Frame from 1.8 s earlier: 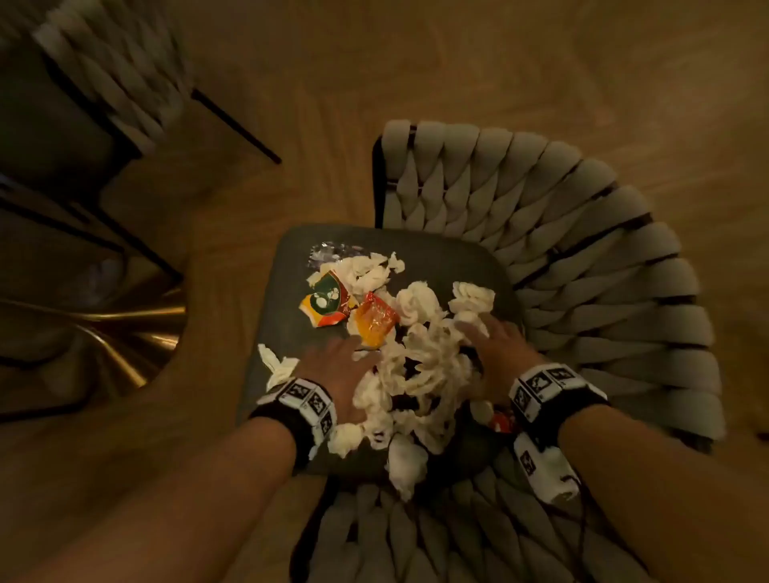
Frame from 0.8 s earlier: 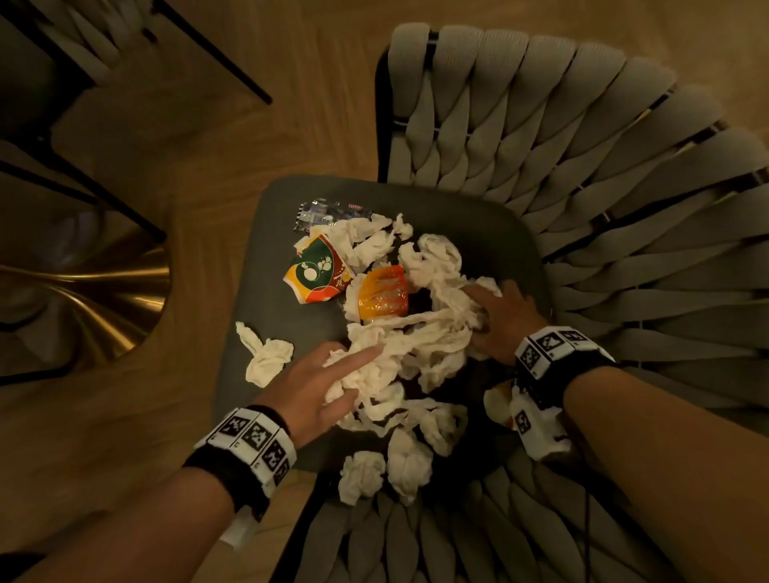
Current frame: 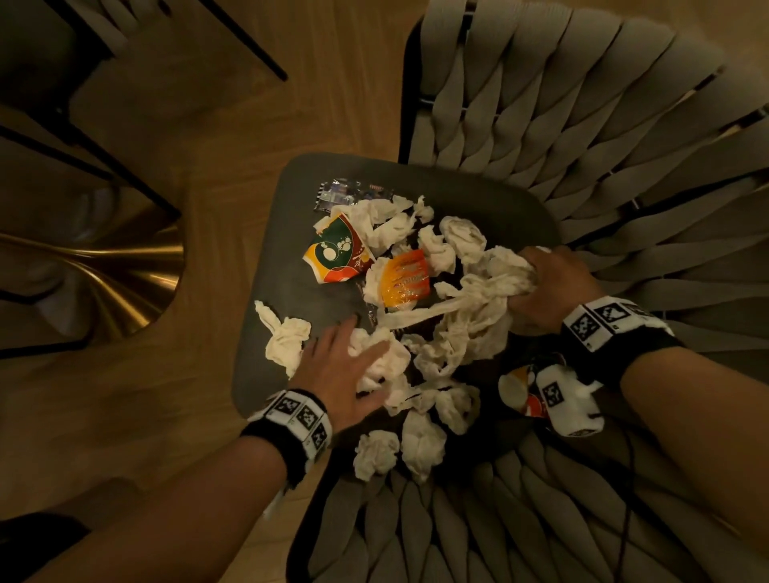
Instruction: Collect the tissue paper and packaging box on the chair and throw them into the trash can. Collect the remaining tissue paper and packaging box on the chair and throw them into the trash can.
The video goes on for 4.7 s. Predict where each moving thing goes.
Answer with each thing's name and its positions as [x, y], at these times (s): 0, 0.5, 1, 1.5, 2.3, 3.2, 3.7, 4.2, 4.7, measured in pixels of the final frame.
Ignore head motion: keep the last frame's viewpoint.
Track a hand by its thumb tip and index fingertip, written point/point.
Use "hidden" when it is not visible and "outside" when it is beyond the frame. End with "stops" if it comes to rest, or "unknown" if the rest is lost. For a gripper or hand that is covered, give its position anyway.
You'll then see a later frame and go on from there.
crumpled white tissue bunch: [381, 361] [371, 374] hidden hidden outside outside outside outside hidden
large crumpled white tissue bunch: [481, 307] [498, 305] [594, 371] hidden outside outside hidden hidden hidden
left hand: [389, 390]/[387, 343] [367, 407]/[380, 348] unknown
right hand: [507, 300]/[517, 255] [520, 308]/[521, 285] [652, 381]/[624, 280] unknown

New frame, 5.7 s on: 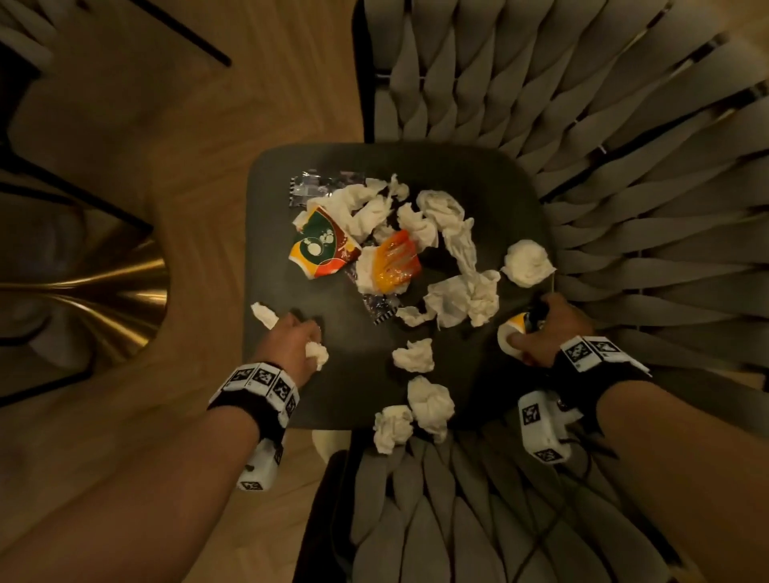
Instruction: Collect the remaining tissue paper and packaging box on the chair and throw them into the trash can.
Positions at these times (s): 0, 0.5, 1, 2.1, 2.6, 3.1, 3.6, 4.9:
flattened green and red paper carton: [322, 244] [327, 237] [319, 265] [349, 223] [322, 260] [368, 274] [371, 274] outside
crushed green and yellow paper cup: [524, 329] [508, 266] [514, 263] [490, 218] [423, 232] [439, 254] [453, 261] outside
twisted white tissue: [300, 343] [328, 278] [318, 300] [350, 258] [331, 296] [371, 314] [376, 315] outside
left hand: [313, 363]/[317, 343] [333, 283]/[326, 261] [328, 316]/[325, 294] [351, 270]/[353, 246] [336, 313]/[336, 284] [373, 330]/[374, 281] [362, 316]/[377, 264] outside
right hand: [506, 336]/[543, 303] [488, 304]/[498, 259] [488, 305]/[494, 257] [470, 280]/[464, 231] [425, 275]/[407, 240] [442, 301]/[418, 248] [447, 299]/[439, 250] [62, 542]/[25, 453]

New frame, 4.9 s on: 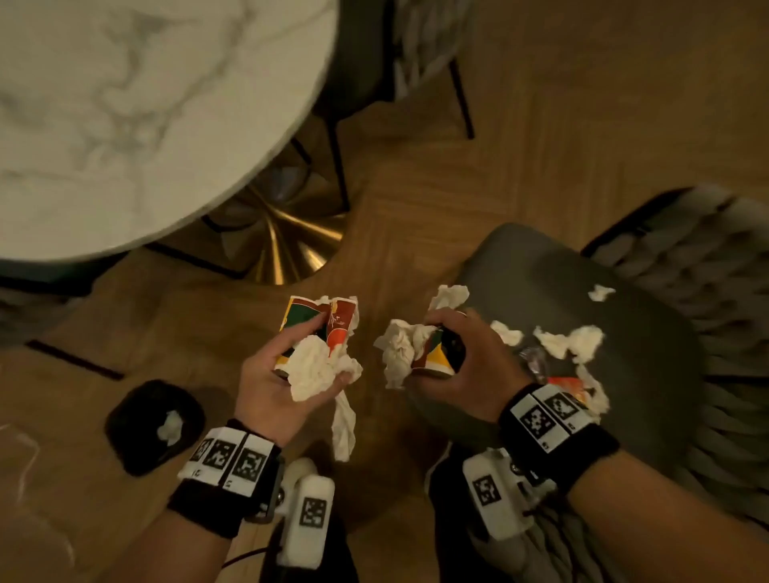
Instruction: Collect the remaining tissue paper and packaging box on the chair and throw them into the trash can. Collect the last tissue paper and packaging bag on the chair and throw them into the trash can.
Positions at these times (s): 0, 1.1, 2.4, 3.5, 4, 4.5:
flattened green and red paper carton: [318, 325] [136, 425] hidden hidden hidden hidden
crushed green and yellow paper cup: [437, 351] [113, 433] hidden hidden hidden hidden
orange and clear plastic wrapper: [562, 385] [562, 385] [562, 385] [538, 383] [619, 370] [671, 357]
small wad of white tissues: [507, 333] [507, 333] [507, 333] [507, 333] [509, 335] [584, 334]
left hand: [352, 383]/[330, 319] [145, 431]/[131, 422] [118, 462]/[124, 457] [403, 442]/[419, 438] [509, 365]/[519, 342] [580, 359]/[599, 348]
right hand: [408, 386]/[419, 329] [89, 458]/[123, 424] [209, 469]/[220, 457] [534, 417]/[535, 383] [619, 387]/[620, 371] [666, 370]/[674, 358]

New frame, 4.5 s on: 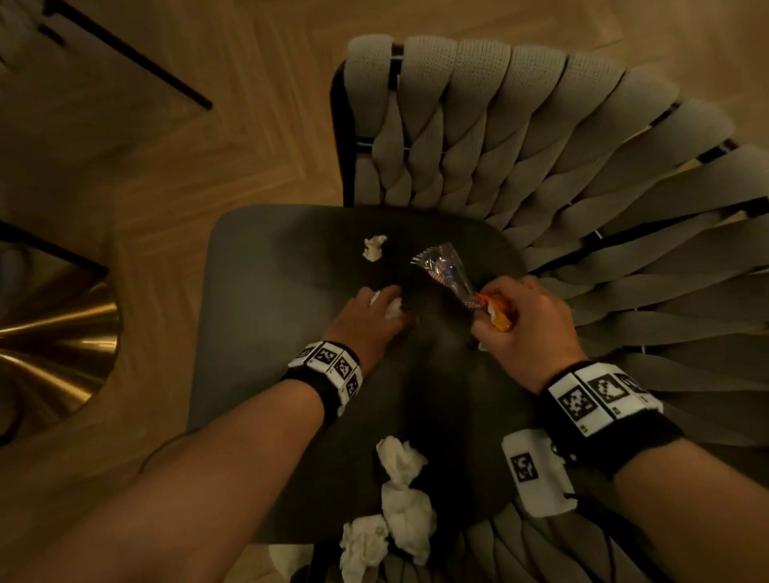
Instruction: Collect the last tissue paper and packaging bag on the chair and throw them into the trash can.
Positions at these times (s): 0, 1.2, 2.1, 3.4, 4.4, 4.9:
orange and clear plastic wrapper: [475, 295] [403, 424] [393, 506] outside outside outside
small wad of white tissues: [389, 305] [375, 543] [322, 529] outside outside outside
left hand: [398, 340]/[414, 313] [360, 581]/[376, 514] [331, 532]/[324, 507] outside outside outside
right hand: [471, 322]/[473, 299] [427, 444]/[418, 425] [410, 534]/[396, 514] outside outside outside

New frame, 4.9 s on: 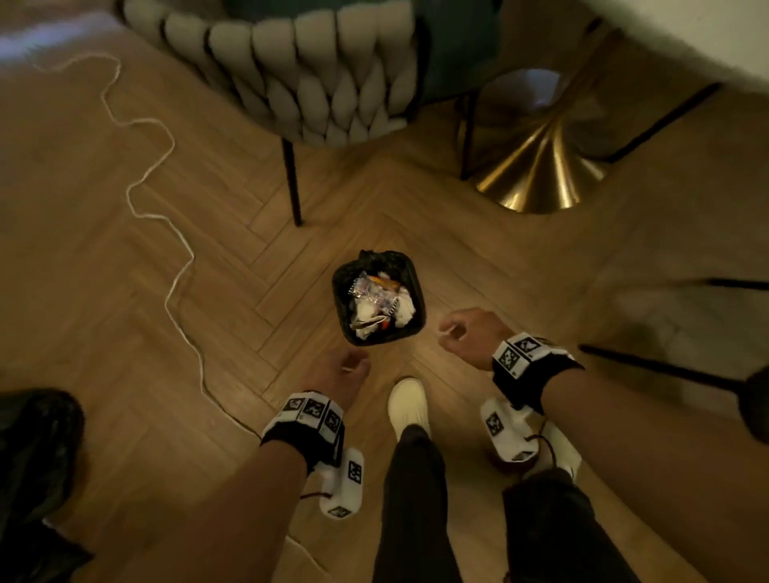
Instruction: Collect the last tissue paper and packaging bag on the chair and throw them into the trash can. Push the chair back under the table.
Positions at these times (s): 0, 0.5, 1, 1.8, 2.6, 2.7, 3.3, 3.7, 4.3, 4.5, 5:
gray woven-back chair: outside outside outside outside outside outside outside [720, 316] [671, 259] [671, 264] [682, 256]
left hand: [368, 362]/[371, 359] [681, 554]/[678, 542] outside outside outside outside outside outside outside outside outside
right hand: [437, 338]/[439, 332] outside outside outside outside outside outside outside outside outside outside

